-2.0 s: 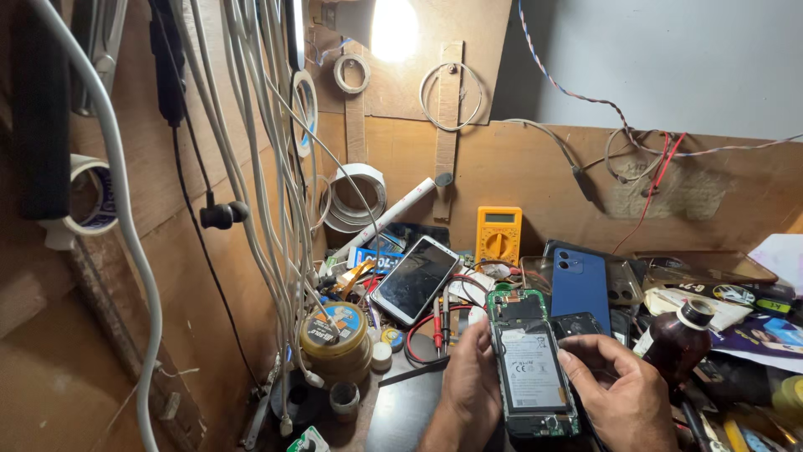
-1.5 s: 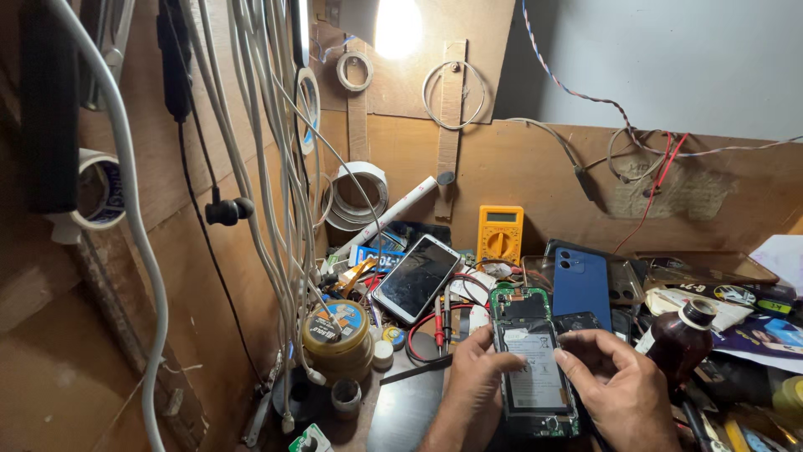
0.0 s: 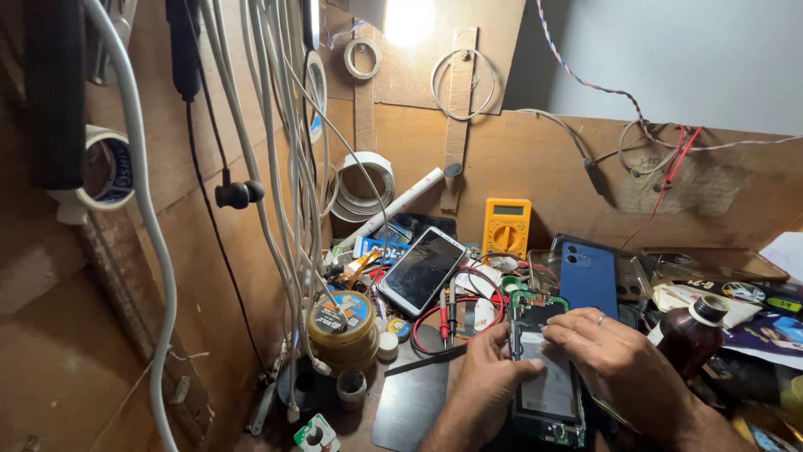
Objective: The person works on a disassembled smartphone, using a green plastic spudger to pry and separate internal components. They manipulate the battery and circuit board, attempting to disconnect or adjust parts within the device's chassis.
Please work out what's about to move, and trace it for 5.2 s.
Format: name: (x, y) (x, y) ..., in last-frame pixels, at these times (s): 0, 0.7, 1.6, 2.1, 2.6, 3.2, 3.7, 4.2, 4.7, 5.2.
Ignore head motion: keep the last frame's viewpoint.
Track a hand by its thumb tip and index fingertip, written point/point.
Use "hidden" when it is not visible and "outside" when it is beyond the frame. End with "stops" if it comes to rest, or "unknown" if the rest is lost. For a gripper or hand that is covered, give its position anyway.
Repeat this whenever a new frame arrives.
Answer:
disassembled smartphone with exposed battery: (546, 368) (544, 373) (546, 370) (546, 370) (545, 371) (542, 368) (525, 347) (550, 344) (610, 312) (648, 302)
left hand: (540, 366)/(540, 334) (540, 370)/(539, 338) (540, 368)/(537, 335) (542, 370)/(538, 339) (542, 369)/(536, 336) (531, 360)/(531, 335) (516, 334)/(515, 315) (473, 296)/(506, 309) (443, 289)/(502, 299) (534, 267)/(591, 280)
right hand: (565, 355)/(553, 335) (568, 368)/(550, 338) (540, 327)/(537, 314) (534, 335)/(530, 321) (532, 318)/(535, 312) (573, 319)/(582, 306) (551, 356)/(556, 349) (576, 360)/(576, 336) (636, 344)/(646, 315) (677, 335)/(689, 312)

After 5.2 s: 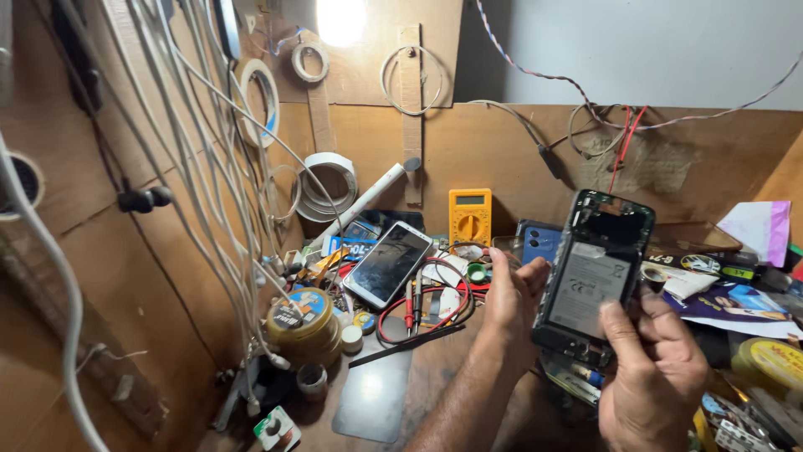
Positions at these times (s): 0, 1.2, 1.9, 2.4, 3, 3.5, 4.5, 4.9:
disassembled smartphone with exposed battery: (592, 277) (472, 344) (472, 357) (477, 366) (488, 394) stops
left hand: (490, 253)/(548, 262) (461, 330)/(453, 285) (459, 345)/(466, 301) (467, 354)/(472, 325) (477, 385)/(482, 347) stops
right hand: (611, 306)/(622, 283) (491, 336)/(484, 314) (489, 340)/(472, 320) (486, 350)/(476, 340) (505, 373)/(487, 358) (490, 368)/(482, 355) (503, 381)/(488, 362) (493, 375)/(488, 362)

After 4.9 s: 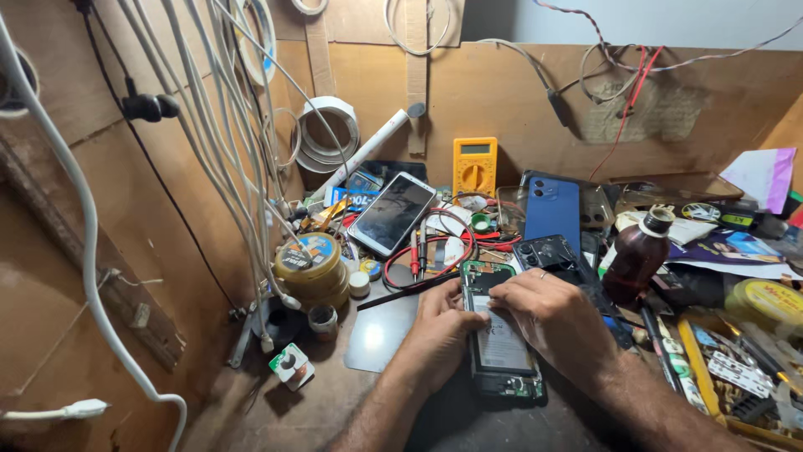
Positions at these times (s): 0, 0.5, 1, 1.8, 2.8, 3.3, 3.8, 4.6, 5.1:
right hand: (503, 310)/(500, 297) (503, 304)/(499, 290) (502, 308)/(497, 292) (490, 312)/(497, 298) (488, 304)/(494, 292) (483, 305)/(494, 298) (479, 303)/(494, 301) (479, 301)/(497, 296) (492, 303)/(487, 278)

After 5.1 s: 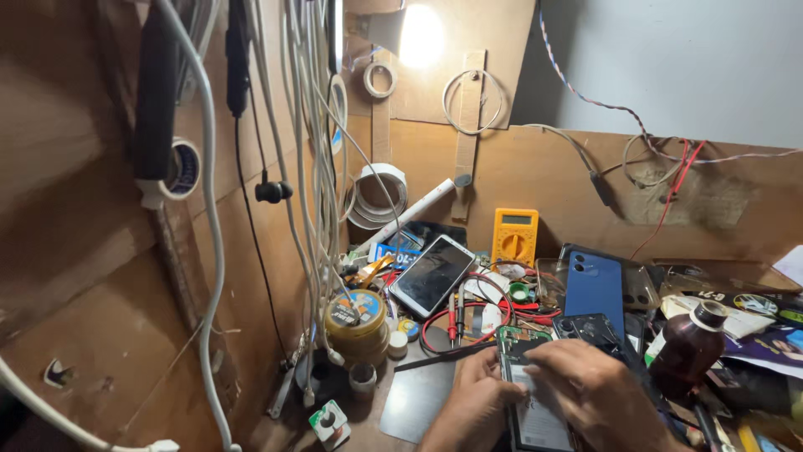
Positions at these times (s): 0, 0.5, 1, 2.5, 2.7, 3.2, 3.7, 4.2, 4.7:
right hand: (536, 379)/(531, 352) (530, 380)/(524, 360) (548, 375)/(538, 355) (505, 359)/(526, 360) (509, 359)/(529, 361) (505, 361)/(526, 362) (507, 359)/(526, 364) (520, 344)/(536, 351) (504, 357)/(520, 360)

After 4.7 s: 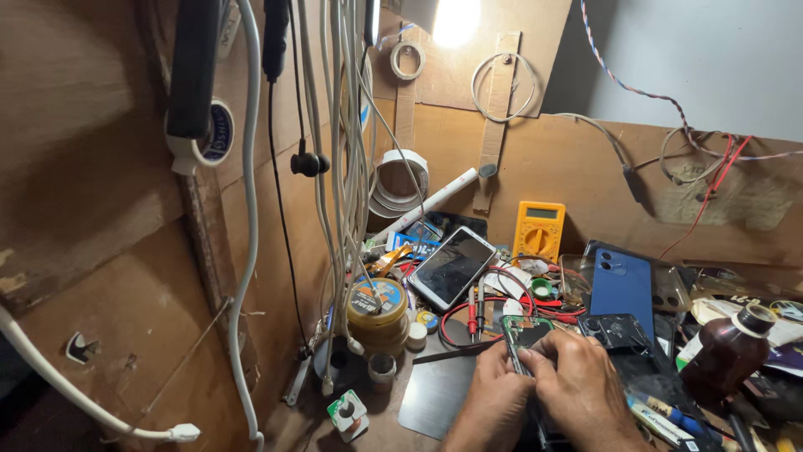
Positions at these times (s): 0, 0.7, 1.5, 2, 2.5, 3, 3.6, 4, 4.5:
right hand: (524, 351)/(540, 354) (532, 349)/(547, 353) (526, 355)/(539, 351) (565, 346)/(572, 340) (567, 348)/(570, 346) (553, 347)/(560, 344) (556, 348)/(560, 342) (562, 346)/(569, 342) (578, 335)/(586, 336)

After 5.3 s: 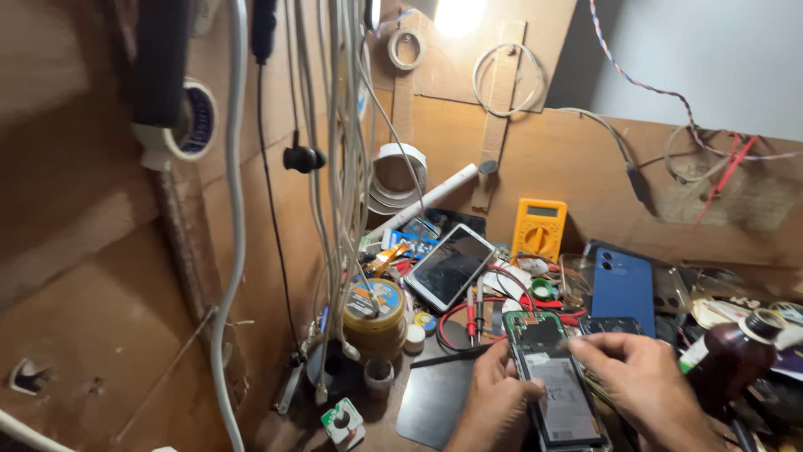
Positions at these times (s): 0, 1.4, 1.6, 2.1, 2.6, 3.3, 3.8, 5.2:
disassembled smartphone with exposed battery: (553, 383) (540, 354) stops
left hand: (538, 389)/(538, 338) (537, 361)/(518, 330) (537, 360)/(518, 329) (536, 354)/(518, 327) (531, 352)/(515, 329) (533, 359)/(518, 329) (532, 356)/(517, 330) (532, 359)/(511, 332)
right hand: (574, 341)/(577, 349) (543, 332)/(537, 332) (543, 335)/(542, 335) (525, 331)/(543, 333) (527, 333)/(542, 336) (536, 333)/(548, 330) (536, 333)/(540, 323) (544, 332)/(547, 328)

